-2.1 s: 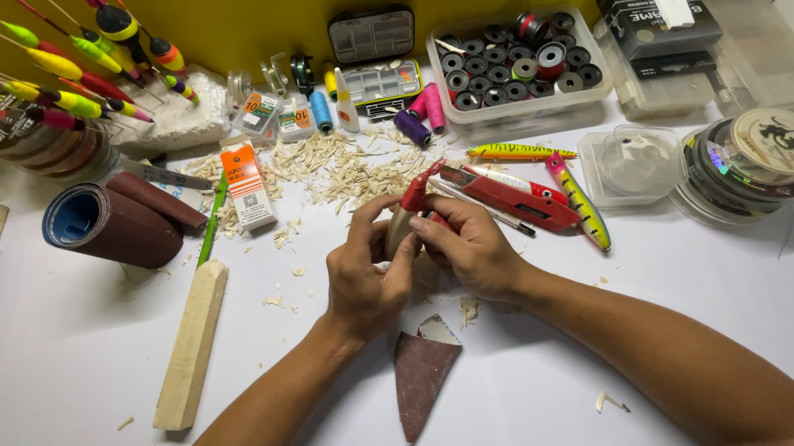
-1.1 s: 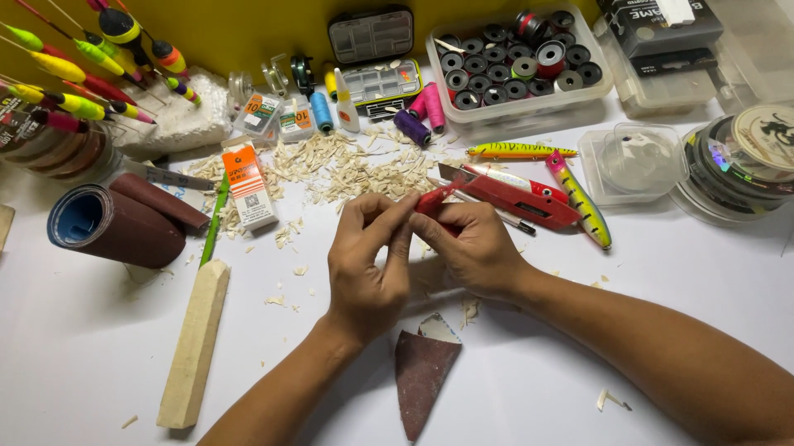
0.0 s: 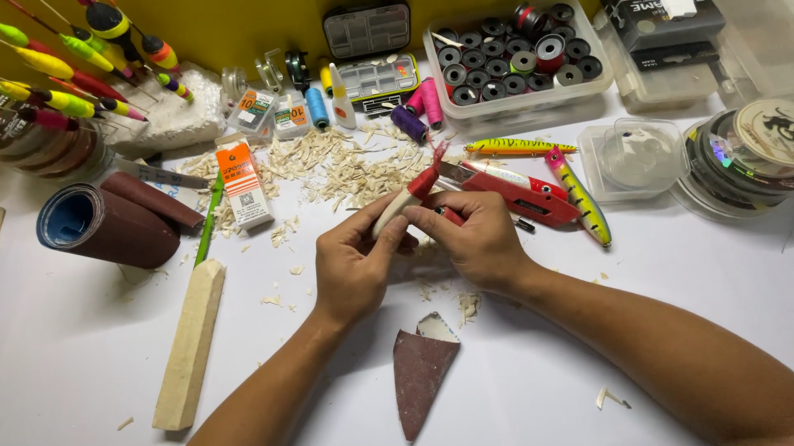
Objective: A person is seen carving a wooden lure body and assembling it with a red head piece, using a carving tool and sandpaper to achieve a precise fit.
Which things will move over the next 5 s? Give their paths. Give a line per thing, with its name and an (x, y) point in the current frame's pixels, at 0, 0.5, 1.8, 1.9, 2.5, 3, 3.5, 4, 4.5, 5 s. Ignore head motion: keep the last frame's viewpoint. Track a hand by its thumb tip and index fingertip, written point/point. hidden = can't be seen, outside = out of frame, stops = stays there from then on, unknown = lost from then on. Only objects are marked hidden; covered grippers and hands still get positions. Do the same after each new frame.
wooden lure with red thread-wrapped end: (407, 201) (396, 198) (401, 203) (401, 204) (410, 200) (422, 201) (430, 188) (414, 208) (410, 214) (449, 159)
red thread spool: (449, 216) (448, 223) (440, 233) (440, 232) (446, 226) (447, 219) (429, 225) (407, 231) (383, 237) (361, 244)
left hand: (403, 220)/(402, 194) (387, 208)/(383, 186) (387, 213)/(393, 199) (385, 214)/(392, 199) (417, 235)/(410, 201) (402, 231)/(417, 211) (450, 253)/(407, 203) (427, 236)/(402, 216) (400, 225)/(407, 199) (370, 216)/(378, 254)
right hand: (409, 205)/(418, 226) (413, 211)/(408, 208) (411, 216)/(399, 221) (412, 217)/(402, 225) (412, 210)/(418, 228) (414, 221)/(435, 232) (415, 202)/(409, 213) (412, 230)/(391, 206) (409, 227)/(388, 216) (446, 171)/(432, 180)

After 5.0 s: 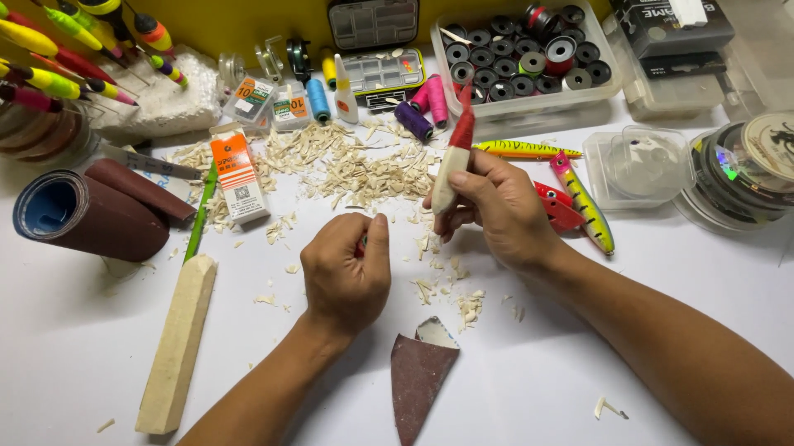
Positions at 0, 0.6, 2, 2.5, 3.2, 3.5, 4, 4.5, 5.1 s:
wooden lure with red thread-wrapped end: (454, 161) (453, 171) (433, 170) (422, 182) (423, 214) (411, 216) (417, 215) (420, 228) (447, 192)
red thread spool: (361, 245) (348, 262) (369, 255) (346, 244) (351, 257) (344, 252) (356, 256) stops
left hand: (371, 216)/(377, 257) (364, 229)/(359, 278) (403, 227)/(409, 230) (384, 210)/(357, 258) (395, 213)/(371, 264) (385, 210)/(365, 260) (399, 216)/(389, 261) (393, 222)/(378, 263) (415, 238)/(411, 241)
right hand: (451, 173)/(435, 182) (450, 179)/(434, 185) (436, 193)/(429, 176) (436, 198)/(416, 184) (411, 222)/(407, 235) (421, 233)/(420, 205) (448, 195)/(402, 210) (435, 195)/(422, 249) (438, 193)/(456, 248)

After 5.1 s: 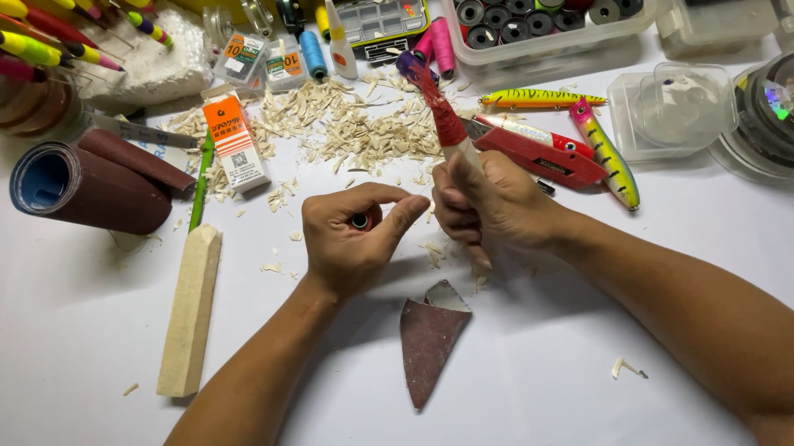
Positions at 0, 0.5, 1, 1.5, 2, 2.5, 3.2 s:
wooden lure with red thread-wrapped end: (457, 145) (439, 147) (434, 163) (426, 155) (421, 176) (411, 176) (415, 159)
red thread spool: (360, 222) (346, 204) (358, 207) (393, 243) (372, 210) stops
left hand: (423, 198)/(419, 202) (390, 167)/(376, 204) (405, 171)/(399, 201) (431, 214)/(422, 242) (415, 182)/(411, 201) (412, 179)/(394, 209) (405, 179)/(421, 199)
right hand: (446, 146)/(468, 207) (443, 144)/(430, 172) (429, 181)/(433, 153) (425, 168)/(439, 146) (435, 160)/(410, 195) (421, 185)/(417, 162) (436, 165)/(426, 158)

